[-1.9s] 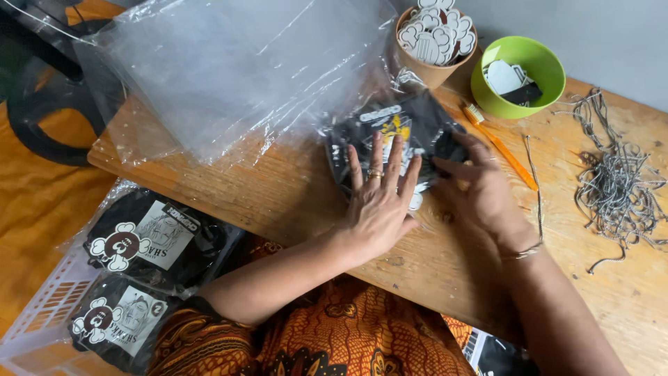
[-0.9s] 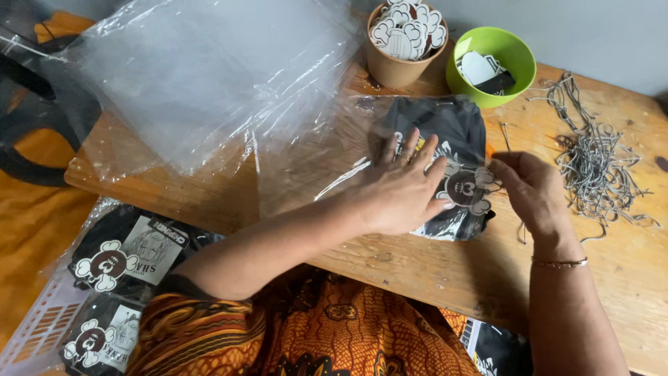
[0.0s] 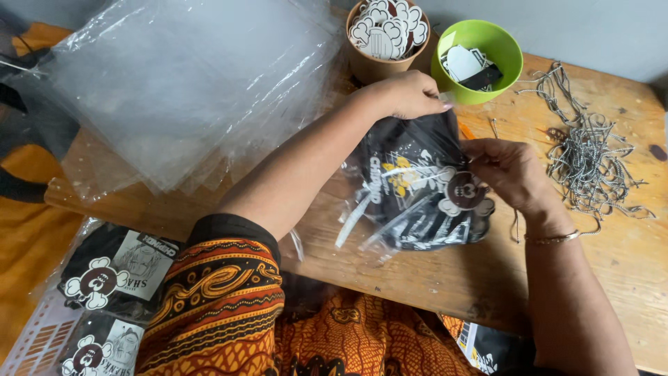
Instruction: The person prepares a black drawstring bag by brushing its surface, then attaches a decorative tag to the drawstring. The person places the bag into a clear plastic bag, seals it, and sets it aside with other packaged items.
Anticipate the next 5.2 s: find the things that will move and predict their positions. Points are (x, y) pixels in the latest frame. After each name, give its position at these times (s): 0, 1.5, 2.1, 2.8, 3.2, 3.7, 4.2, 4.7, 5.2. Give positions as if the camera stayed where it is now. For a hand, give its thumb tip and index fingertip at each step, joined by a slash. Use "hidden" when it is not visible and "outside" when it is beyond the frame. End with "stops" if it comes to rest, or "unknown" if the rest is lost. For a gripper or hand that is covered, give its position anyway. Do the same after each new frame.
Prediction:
black printed pouch with skull tag: (423, 180) (398, 202) (387, 191) (380, 187) (376, 183) (374, 180) (368, 181) (362, 185) (358, 191)
clear plastic bag: (386, 180) (352, 207) (350, 207) (346, 205) (343, 199) (341, 199) (337, 200) (331, 203) (334, 207)
left hand: (449, 106)/(428, 111) (445, 137)/(439, 117) (467, 221)/(441, 194) (463, 226)/(445, 203) (467, 223)/(438, 184) (450, 231)/(445, 202) (449, 223)/(438, 200) (449, 228)/(434, 203) (449, 214)/(440, 185)
right hand: (472, 167)/(459, 146) (457, 231)/(474, 232) (468, 217)/(469, 217) (477, 207)/(475, 211) (444, 233)/(452, 232) (451, 226)/(459, 226) (457, 226)/(464, 228) (442, 237)/(447, 235) (459, 226)/(465, 209)

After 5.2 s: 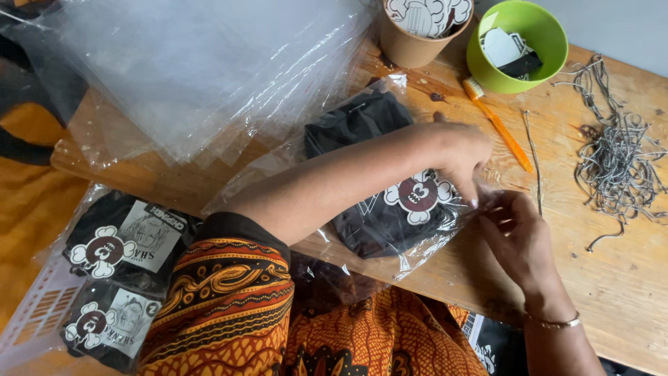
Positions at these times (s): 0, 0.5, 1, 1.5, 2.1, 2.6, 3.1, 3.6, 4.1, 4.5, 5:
black printed pouch with skull tag: (380, 175) (383, 181) (383, 181) (423, 184) (421, 183) (415, 187) (405, 206) (410, 189) (415, 190) (417, 181) (408, 181)
clear plastic bag: (353, 190) (357, 193) (360, 189) (406, 204) (407, 204) (400, 204) (393, 214) (399, 201) (404, 202) (411, 198) (410, 190)
left hand: (476, 207)/(467, 176) (413, 130)/(398, 72) (423, 92)/(428, 84) (413, 91)/(407, 71) (403, 101)/(389, 93) (423, 90)/(399, 104) (398, 146)/(391, 128) (387, 115)/(385, 89) (390, 117)/(382, 114) (377, 93)/(382, 97) (407, 115)/(361, 72)
right hand: (483, 219)/(490, 202) (425, 182)/(434, 176) (432, 181)/(426, 163) (517, 143)/(546, 122) (499, 151)/(514, 151) (450, 146)/(459, 129) (440, 154)/(443, 146) (493, 156)/(492, 155) (473, 153)/(473, 143) (477, 149)/(490, 139) (413, 249)/(440, 149)

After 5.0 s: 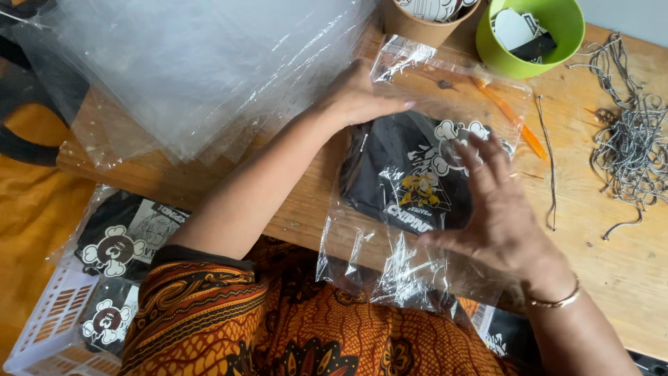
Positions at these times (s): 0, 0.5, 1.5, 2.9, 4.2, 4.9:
black printed pouch with skull tag: (417, 173) (420, 174) (433, 178) (431, 173) stops
clear plastic bag: (420, 183) (422, 187) (425, 191) (425, 179) (433, 169) (435, 166)
left hand: (415, 104)/(365, 60) (391, 92)/(386, 85) (409, 243)/(404, 125) (387, 238)/(422, 178) (408, 202)/(405, 185) (416, 196)/(407, 194)
right hand: (424, 242)/(451, 140) (424, 221)/(441, 149) (424, 113)/(441, 85) (418, 236)/(421, 230) (453, 212)/(449, 202) (449, 217)/(438, 209)

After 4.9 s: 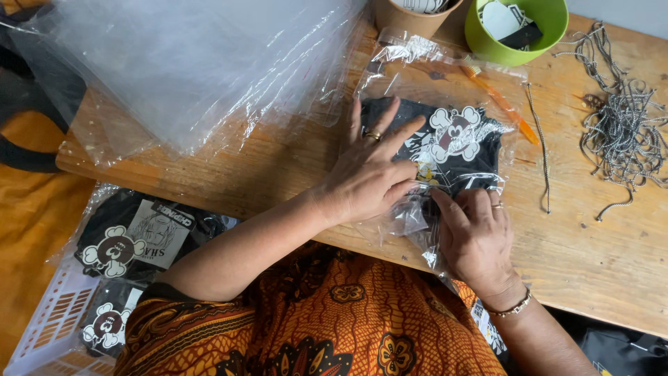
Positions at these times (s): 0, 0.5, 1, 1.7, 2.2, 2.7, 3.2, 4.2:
black printed pouch with skull tag: (428, 157) (429, 156) (427, 158) (425, 161) (423, 162) (422, 160) (423, 170) (424, 184)
clear plastic bag: (430, 153) (432, 151) (429, 156) (426, 169) (423, 177) (422, 167) stops
left hand: (413, 182)/(404, 181) (414, 181)/(406, 175) (414, 178)/(403, 184) (380, 88)/(365, 78) (391, 85)/(374, 95) (384, 72)/(373, 75) (408, 86)/(384, 99) (394, 117)/(361, 114)
right hand: (445, 201)/(435, 194) (468, 214)/(448, 203) (451, 208)/(442, 203) (528, 163)/(519, 150) (509, 86)/(528, 87) (508, 90)/(515, 89) (474, 103)/(483, 113) (497, 134)/(502, 137)

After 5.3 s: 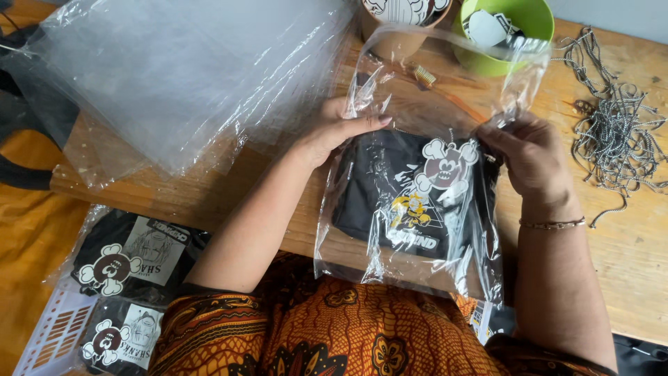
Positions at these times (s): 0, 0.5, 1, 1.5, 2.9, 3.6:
black printed pouch with skull tag: (415, 194) (416, 192) (443, 176) (438, 176) (391, 197) (389, 215)
clear plastic bag: (420, 172) (425, 159) (467, 124) (467, 120) (394, 168) (392, 203)
left hand: (386, 124)/(384, 107) (395, 123)/(387, 96) (413, 86)/(389, 87) (414, 77)/(411, 66) (326, 116)/(294, 89) (287, 119)/(286, 104)
right hand: (484, 131)/(486, 128) (499, 118)/(500, 115) (618, 108)/(597, 108) (632, 104)/(643, 104) (488, 132)/(463, 115) (481, 209)/(481, 196)

